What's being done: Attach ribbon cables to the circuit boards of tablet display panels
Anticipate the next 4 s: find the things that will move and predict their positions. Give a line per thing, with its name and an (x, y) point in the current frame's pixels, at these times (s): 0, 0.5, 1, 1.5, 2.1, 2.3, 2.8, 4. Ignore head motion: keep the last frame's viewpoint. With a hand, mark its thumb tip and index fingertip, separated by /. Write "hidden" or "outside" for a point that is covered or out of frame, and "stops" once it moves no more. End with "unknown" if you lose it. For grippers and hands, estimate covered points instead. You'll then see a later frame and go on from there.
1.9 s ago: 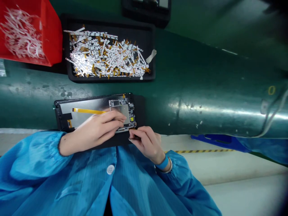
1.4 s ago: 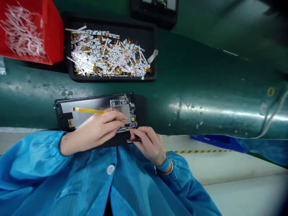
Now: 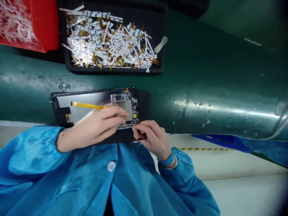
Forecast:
metal tweezers: (141, 139) (139, 139) (139, 139) (139, 139) (141, 141) (141, 139) (143, 137) (148, 135)
left hand: (119, 125)/(127, 125) (119, 126)/(128, 125) (119, 125)/(127, 125) (119, 126)/(127, 125) (119, 125)/(127, 124) (119, 125)/(128, 124) (119, 124)/(128, 124) (125, 131)/(135, 131)
right hand: (136, 128)/(133, 128) (136, 129)/(133, 129) (136, 129)/(134, 129) (136, 129)/(133, 128) (138, 128)/(134, 128) (136, 127)/(134, 127) (136, 125)/(133, 127) (139, 128)/(139, 127)

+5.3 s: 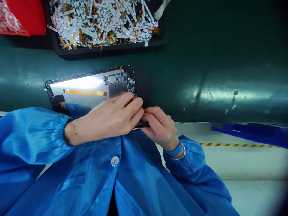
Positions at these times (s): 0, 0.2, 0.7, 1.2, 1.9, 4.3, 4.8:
metal tweezers: (142, 126) (140, 126) (136, 127) (136, 128) (137, 125) hidden (228, 146)
left hand: (138, 113)/(133, 111) (135, 112)/(132, 108) (118, 107)/(123, 103) (118, 118)/(125, 114) (115, 118)/(124, 113) (111, 113)/(124, 108) (119, 126)/(125, 121)
right hand: (139, 117)/(137, 118) (138, 117)/(136, 117) (136, 117)/(135, 122) (136, 117)/(131, 115) (136, 116)/(132, 115) unknown

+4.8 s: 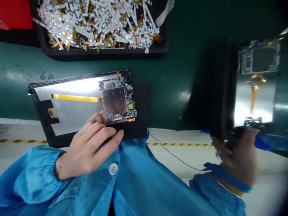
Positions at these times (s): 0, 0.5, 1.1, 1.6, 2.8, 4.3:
tablet display panel on black foam pad: (256, 87) (205, 110) stops
metal tweezers: (219, 156) (173, 139) (147, 126) (146, 126) (145, 117) (149, 119)
left hand: (115, 135)/(122, 132) (109, 131)/(122, 122) (109, 131)/(123, 123) (109, 132)/(123, 122) (106, 129)/(114, 119) (106, 124)/(117, 112)
right hand: (246, 124)/(220, 139) (158, 129)/(159, 127) (131, 121)/(131, 121) (130, 121)/(131, 121) (127, 119)/(133, 121) (126, 118)/(135, 124)

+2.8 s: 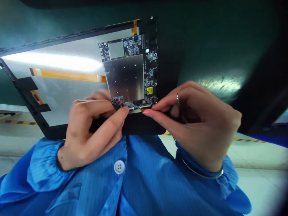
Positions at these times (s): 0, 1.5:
metal tweezers: (179, 105) (187, 109)
left hand: (114, 121)/(127, 109) (115, 115)/(133, 98)

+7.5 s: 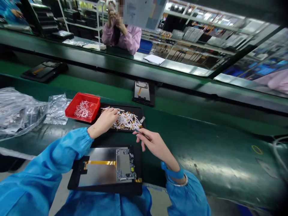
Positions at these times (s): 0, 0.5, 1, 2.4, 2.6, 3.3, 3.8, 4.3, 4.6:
metal tweezers: (143, 134) (136, 128) (135, 142) (144, 132) (142, 134) stops
small white ribbon cable with orange tab: hidden (127, 128) (125, 142) hidden hidden hidden (130, 145) stops
left hand: (120, 119)/(117, 120) (127, 132)/(123, 126) (90, 106)/(89, 105) (123, 151)/(131, 146) (122, 152)/(131, 146) (123, 155)/(131, 147) (123, 154)/(129, 150) stops
right hand: (137, 134)/(133, 136) (126, 133)/(126, 128) (130, 141)/(128, 143) (141, 134)/(140, 139) (138, 132)/(140, 136) (134, 138)/(140, 135) (133, 139)/(140, 135) stops

